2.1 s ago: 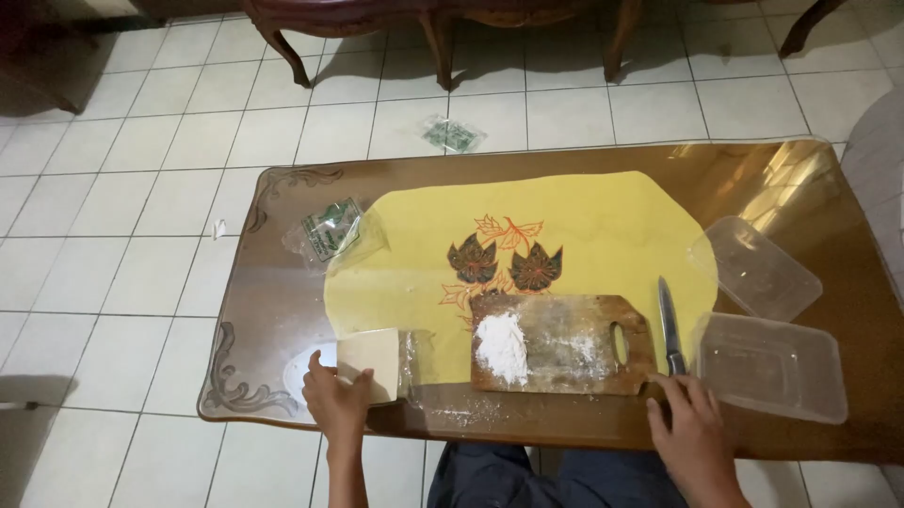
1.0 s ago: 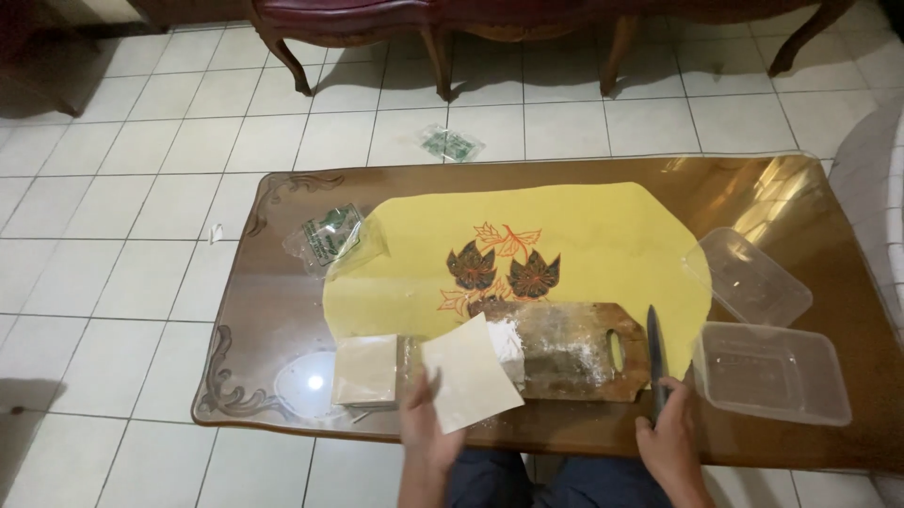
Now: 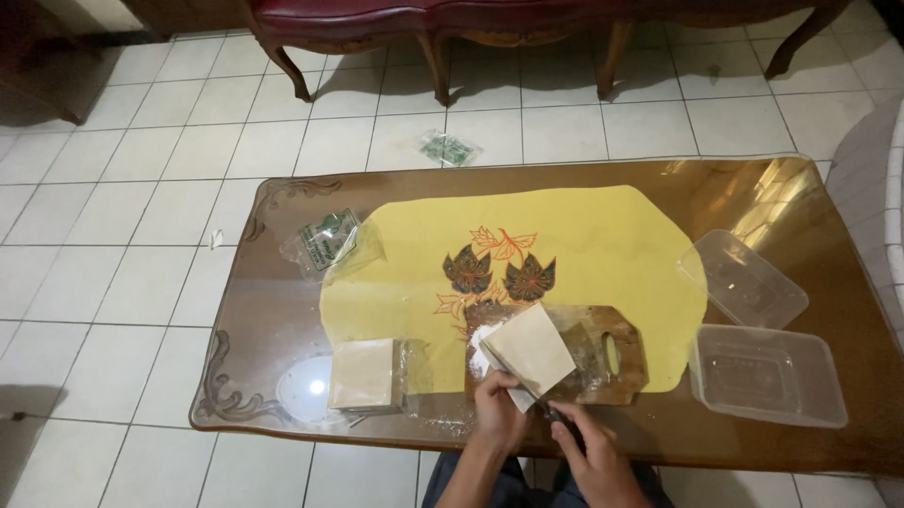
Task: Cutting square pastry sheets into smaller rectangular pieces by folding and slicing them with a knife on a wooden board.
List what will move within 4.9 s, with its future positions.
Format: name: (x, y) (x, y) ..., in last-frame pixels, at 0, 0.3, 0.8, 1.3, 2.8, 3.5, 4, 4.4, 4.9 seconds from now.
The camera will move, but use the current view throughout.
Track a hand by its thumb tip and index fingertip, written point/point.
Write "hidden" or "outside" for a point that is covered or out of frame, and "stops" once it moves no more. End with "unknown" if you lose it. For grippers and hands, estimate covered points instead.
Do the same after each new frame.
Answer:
square pastry sheet: (527, 354) (526, 355) (517, 357) (514, 360) (512, 367) (507, 368) (501, 368) (504, 373) (498, 368)
black-handled knife: (534, 394) (540, 386) (540, 383) (539, 379) (515, 381) (523, 385) (549, 360) (550, 364) (530, 379)
left hand: (518, 381)/(525, 349) (518, 381)/(519, 348) (508, 379)/(509, 351) (502, 381)/(502, 351) (502, 382)/(504, 362) (492, 378)/(485, 339) (480, 378)/(476, 333) (498, 383)/(506, 344) (497, 383)/(502, 358)
right hand: (555, 423)/(548, 404) (561, 413)/(556, 397) (552, 404)/(549, 393) (551, 402)/(554, 392) (532, 405)/(532, 390) (537, 406)/(538, 394) (561, 391)/(558, 380) (545, 399)/(556, 385) (542, 409)/(542, 391)

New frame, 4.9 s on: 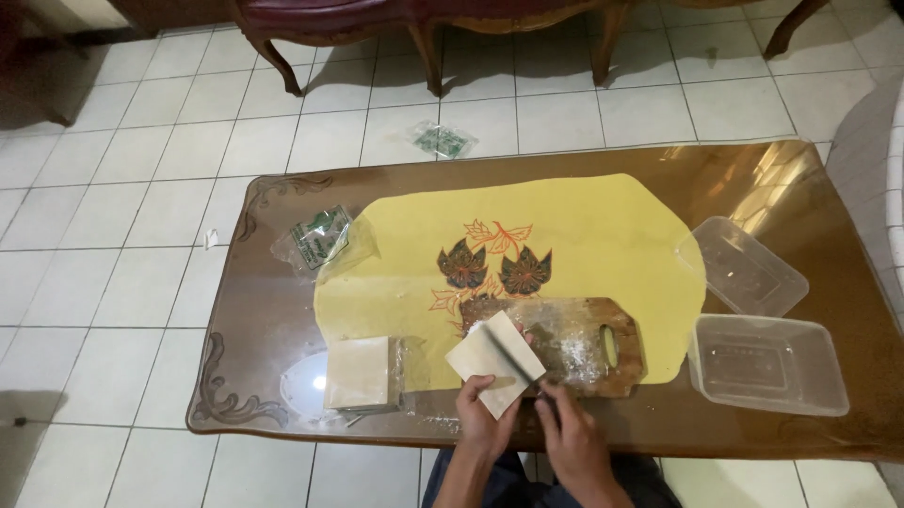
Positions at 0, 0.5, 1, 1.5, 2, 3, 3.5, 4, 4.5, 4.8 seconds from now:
square pastry sheet: (494, 364) (493, 365) (489, 364) (492, 361) (485, 361) (481, 359) (480, 361) (490, 355) (523, 346) (525, 366)
black-handled knife: (527, 375) (527, 373) (528, 363) (517, 368) (524, 367) (522, 365) (540, 359) (544, 346) (590, 285) (560, 300)
left hand: (494, 379)/(498, 354) (494, 379)/(504, 337) (493, 383)/(497, 364) (494, 379)/(496, 356) (491, 382)/(493, 356) (486, 378)/(498, 335) (483, 378)/(487, 338) (489, 368)/(488, 344) (492, 351)/(510, 332) (521, 366)/(528, 351)
right hand: (540, 405)/(540, 387) (537, 395)/(537, 383) (535, 384)/(535, 370) (528, 390)/(528, 375) (532, 386)/(531, 373) (530, 388)/(531, 376) (545, 377)/(544, 370) (533, 379)/(542, 360) (559, 328)/(580, 304) (555, 341)/(565, 315)

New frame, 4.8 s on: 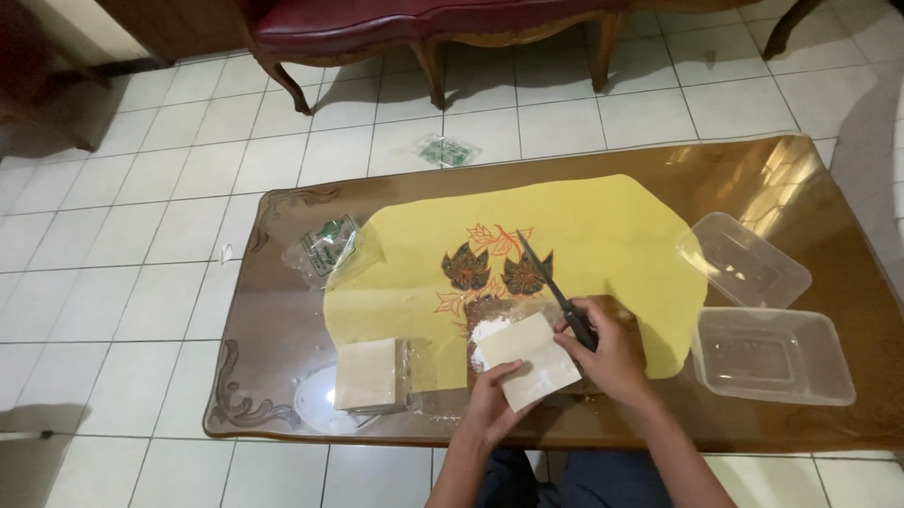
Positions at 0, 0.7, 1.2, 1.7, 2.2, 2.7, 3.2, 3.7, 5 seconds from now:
square pastry sheet: (528, 361) (492, 350) stops
black-handled knife: (559, 295) (523, 364) (517, 373) (529, 360) (537, 347) (526, 359) (545, 347) (551, 353) (555, 353)
left hand: (524, 362)/(531, 348) (495, 367)/(494, 338) (498, 366)/(498, 336) (498, 367)/(498, 337) (498, 369)/(503, 349) (498, 369)/(503, 353) (497, 372)/(499, 349) (495, 372)/(497, 346) (492, 374)/(496, 353)
right hand: (556, 335)/(565, 310) (542, 385)/(548, 383) (530, 389)/(535, 396) (537, 377)/(542, 383) (542, 363)/(548, 358) (532, 371)/(537, 378) (545, 362)/(545, 371) (547, 367)/(552, 356) (556, 368)/(559, 361)

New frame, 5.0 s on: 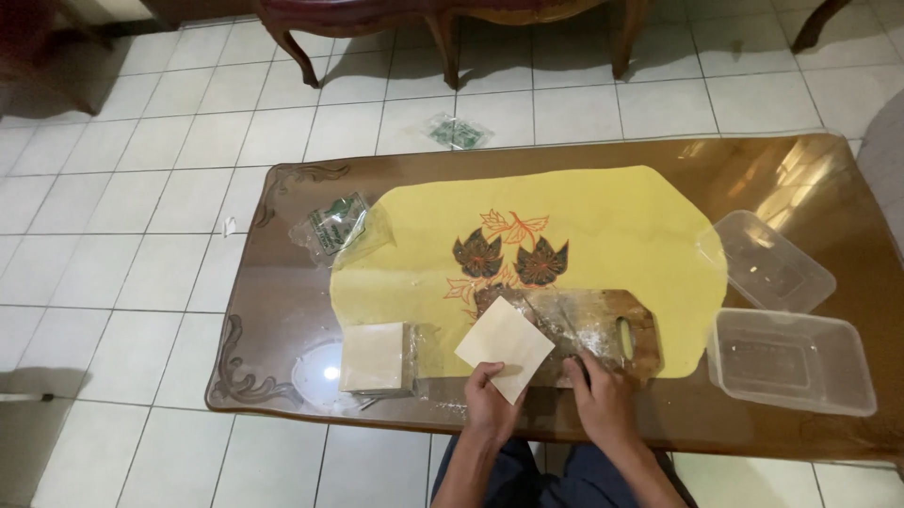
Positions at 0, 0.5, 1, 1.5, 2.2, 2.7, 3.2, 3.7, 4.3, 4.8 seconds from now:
black-handled knife: (568, 347) (541, 367) (554, 362) (573, 354) (556, 352) (544, 362) (571, 344) (535, 369) (571, 352) (546, 362)
left hand: (502, 366)/(506, 344) (500, 366)/(503, 333) (494, 365)/(495, 336) (494, 363)/(495, 332) (499, 366)/(502, 337) (505, 366)/(511, 329) (501, 364)/(504, 337) stops
right hand: (568, 363)/(570, 355) (549, 382)/(546, 371) (558, 380)/(557, 362) (574, 372)/(572, 362) (556, 375)/(565, 366) (558, 379)/(555, 399) (574, 361)/(579, 380) (553, 389)/(561, 409) (570, 371)/(569, 367) (557, 383)/(565, 366)

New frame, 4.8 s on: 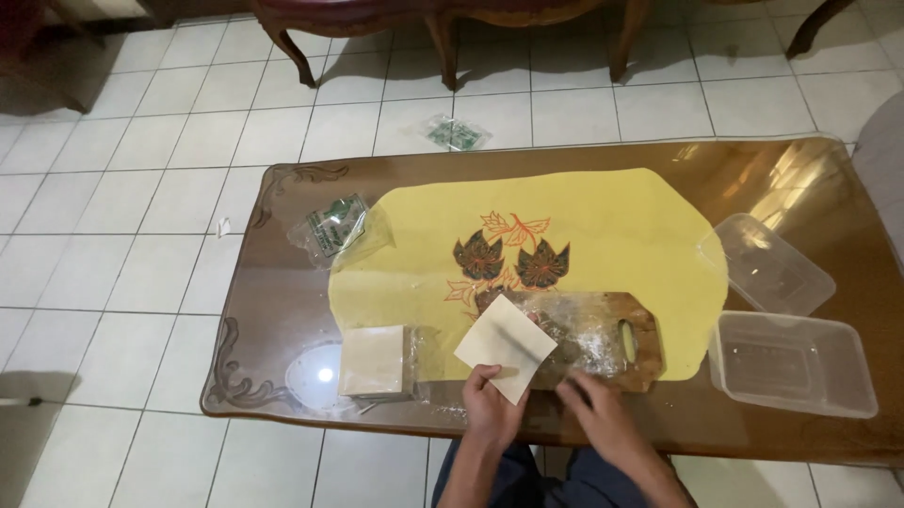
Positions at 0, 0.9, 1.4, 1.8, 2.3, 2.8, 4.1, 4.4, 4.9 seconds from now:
square pastry sheet: (506, 346) (509, 347) (506, 348) (512, 348) (508, 348) (527, 345) (507, 359) stops
black-handled knife: (547, 364) (544, 365) (537, 363) (538, 365) (556, 351) (579, 317) (521, 371) (524, 372) (555, 350)
left hand: (501, 367)/(504, 332) (505, 368)/(511, 342) (504, 368)/(513, 342) (509, 369)/(515, 330) (505, 368)/(511, 344) (528, 371)/(534, 343) (514, 376)/(529, 328) (516, 375)/(525, 331) (514, 374)/(515, 345)
right hand: (559, 385)/(566, 368) (551, 380)/(556, 370) (544, 379)/(549, 368) (544, 378)/(545, 377) (552, 369)/(559, 359) (558, 353)/(568, 365) (540, 387)/(535, 376) (541, 388)/(545, 395) (562, 363)/(562, 367)

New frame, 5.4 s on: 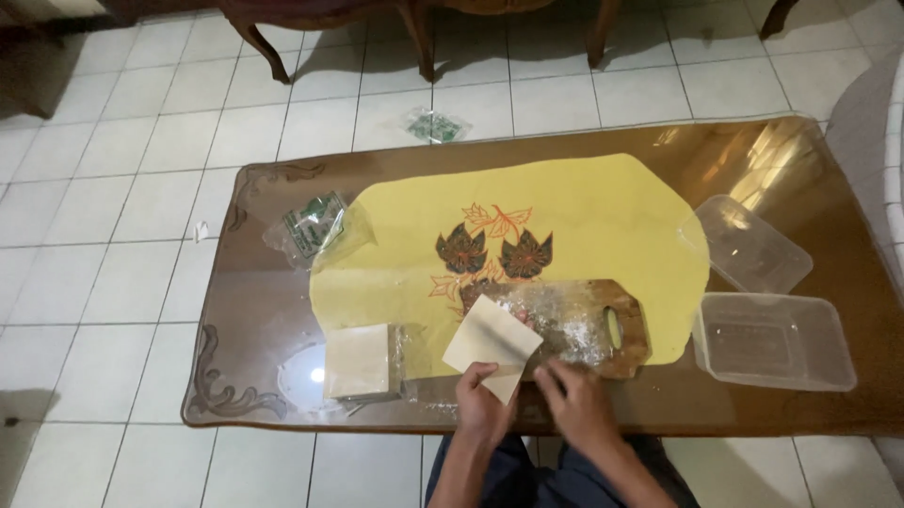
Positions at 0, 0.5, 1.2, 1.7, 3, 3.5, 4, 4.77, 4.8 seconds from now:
square pastry sheet: (492, 347) (489, 350) (494, 348) (489, 346) (505, 353) (507, 356) stops
black-handled knife: (527, 357) (547, 348) (520, 374) (563, 335) (529, 371) (546, 345) (534, 362) (556, 345) (553, 347)
right hand: (536, 372)/(543, 362) (554, 364)/(551, 358) (538, 387)/(536, 380) (565, 358)/(559, 362) (538, 384)/(539, 386) (555, 360)/(558, 362) (542, 372)/(542, 375) (560, 363)/(561, 378) (560, 364)/(561, 380)

